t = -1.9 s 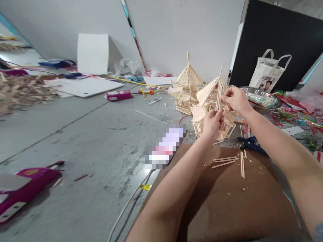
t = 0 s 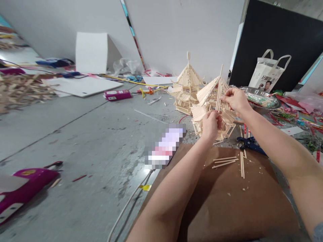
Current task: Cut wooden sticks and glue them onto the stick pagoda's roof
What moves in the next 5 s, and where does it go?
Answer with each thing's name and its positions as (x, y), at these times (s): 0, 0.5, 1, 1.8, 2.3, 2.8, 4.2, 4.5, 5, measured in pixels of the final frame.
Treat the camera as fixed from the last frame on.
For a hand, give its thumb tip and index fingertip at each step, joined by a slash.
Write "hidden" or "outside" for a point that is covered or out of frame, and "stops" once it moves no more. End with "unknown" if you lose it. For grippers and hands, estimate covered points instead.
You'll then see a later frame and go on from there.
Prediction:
thin wooden stick: (220, 99) (220, 99) (220, 100) (225, 102) (257, 119) (244, 140) (231, 140) (237, 145) (232, 139)
blue hand cutter: (250, 144) (250, 144) (250, 144) (250, 144) (250, 144) (250, 144) (256, 133) (259, 137) (245, 140)
left hand: (218, 114)/(220, 114) (218, 112)/(222, 112) (218, 112)/(222, 113) (223, 112)/(223, 116) (245, 124)/(243, 130) (237, 143)/(234, 144) (231, 142)/(230, 149) (236, 147)/(235, 152) (232, 142)/(232, 143)
right hand: (218, 97)/(225, 96) (218, 97)/(226, 97) (218, 97)/(226, 97) (227, 97)/(231, 97) (271, 114)/(267, 111) (250, 139)/(246, 138) (251, 145)/(251, 143) (254, 151)/(243, 142) (247, 150)/(244, 136)

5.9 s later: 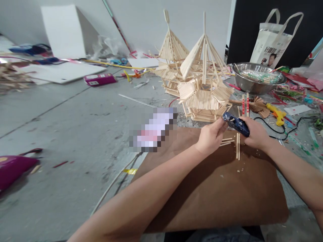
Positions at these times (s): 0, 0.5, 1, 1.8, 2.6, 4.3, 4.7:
thin wooden stick: (227, 122) (227, 122) (227, 123) hidden (225, 93) (207, 70) (208, 71)
blue hand cutter: (237, 124) (236, 124) (237, 125) (249, 111) (250, 120) stops
right hand: (241, 135)/(236, 120) (241, 135)/(236, 121) (242, 135)/(236, 123) (246, 119)/(252, 108) (232, 90)/(233, 94) unknown

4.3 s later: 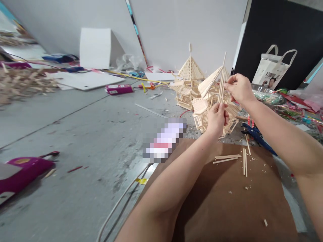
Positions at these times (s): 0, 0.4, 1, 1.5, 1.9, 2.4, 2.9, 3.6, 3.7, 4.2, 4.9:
thin wooden stick: (223, 92) (223, 92) (223, 92) (223, 92) (222, 92) (223, 92) (262, 108) (240, 135) (238, 134) (240, 134) (248, 143)
blue hand cutter: (255, 136) (255, 136) (255, 136) (255, 136) (255, 136) (255, 136) (255, 136) (257, 134) (255, 133) (263, 119) (260, 130)
left hand: (223, 103)/(226, 108) (225, 103)/(224, 109) (225, 103)/(224, 110) (225, 103)/(224, 109) (225, 102)/(223, 110) (225, 101)/(226, 108) (254, 123)/(253, 131) (236, 141)/(237, 145) (234, 140)/(234, 143) (234, 138)/(233, 142) (242, 146)/(241, 151)

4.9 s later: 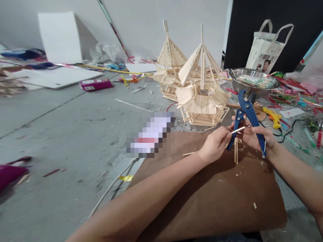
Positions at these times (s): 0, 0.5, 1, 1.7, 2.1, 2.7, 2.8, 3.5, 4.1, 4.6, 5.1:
thin wooden stick: (236, 131) (225, 121) (224, 122) (225, 124) (225, 124) (221, 111) (218, 105) (210, 81) (209, 81) (205, 77) (204, 77)
blue hand cutter: (248, 116) (241, 120) (239, 125) (239, 125) (239, 126) (248, 115) (250, 116) (247, 123) stops
left hand: (230, 135)/(229, 140) (219, 125)/(222, 124) (220, 127)/(222, 126) (221, 128)/(223, 127) (220, 128)/(222, 128) (219, 119)/(220, 118) (217, 113)/(217, 115) (213, 88)/(214, 96) (212, 90)/(213, 96) (208, 86)/(207, 96) (209, 84)/(207, 95)
right hand: (250, 128)/(235, 123) (238, 134)/(241, 118) (239, 137)/(237, 121) (240, 138)/(237, 124) (240, 136)/(239, 129) (245, 122)/(254, 112) (247, 119)/(255, 111) (208, 72)/(210, 68) (204, 70)/(215, 67) (205, 75)/(213, 68) (205, 70)/(212, 68)

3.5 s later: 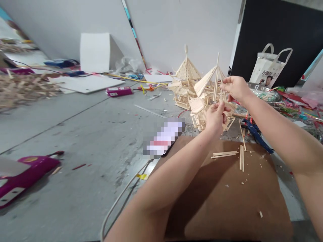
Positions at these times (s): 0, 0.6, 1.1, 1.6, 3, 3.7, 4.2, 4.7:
thin wooden stick: (221, 95) (220, 94) (217, 91) (217, 91) (216, 89) (217, 90) (223, 93) (224, 96)
yellow hot glue gun: (276, 127) (276, 127) (276, 127) (276, 127) (276, 127) (276, 127) (275, 126) (267, 116)
left hand: (223, 100)/(224, 107) (222, 102)/(223, 107) (219, 98)/(218, 107) (220, 97)/(217, 106) (220, 98)/(217, 105) (222, 99)/(215, 106) (226, 104)/(223, 110) (230, 106)/(230, 113)
right hand: (219, 87)/(222, 84) (217, 86)/(226, 83) (217, 89)/(225, 85) (218, 86)/(224, 85) (215, 87)/(223, 83) (261, 96)/(262, 97) (273, 127)/(283, 131) unknown

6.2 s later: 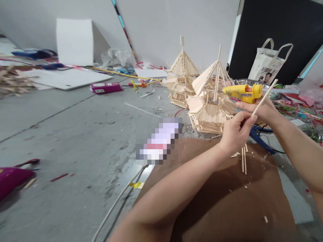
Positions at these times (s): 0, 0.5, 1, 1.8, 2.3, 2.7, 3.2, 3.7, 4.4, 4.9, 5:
thin wooden stick: (264, 99) (264, 99) (264, 100) (263, 100) (263, 100) (262, 100) (262, 100) (258, 99) (246, 95) (242, 95) (240, 94)
yellow hot glue gun: (246, 92) (244, 93) (244, 93) (246, 88) (247, 92) (245, 92) (246, 88) (247, 82) (247, 78) (248, 76) (248, 74)
left hand: (255, 118)/(256, 123) (255, 118)/(255, 122) (255, 118)/(254, 123) (254, 118)/(253, 123) (254, 118)/(253, 123) (253, 119)/(253, 123) (253, 118)/(252, 123) (252, 116)/(251, 122) (244, 111)/(243, 118) (242, 110)/(240, 118) (240, 109)/(239, 117)

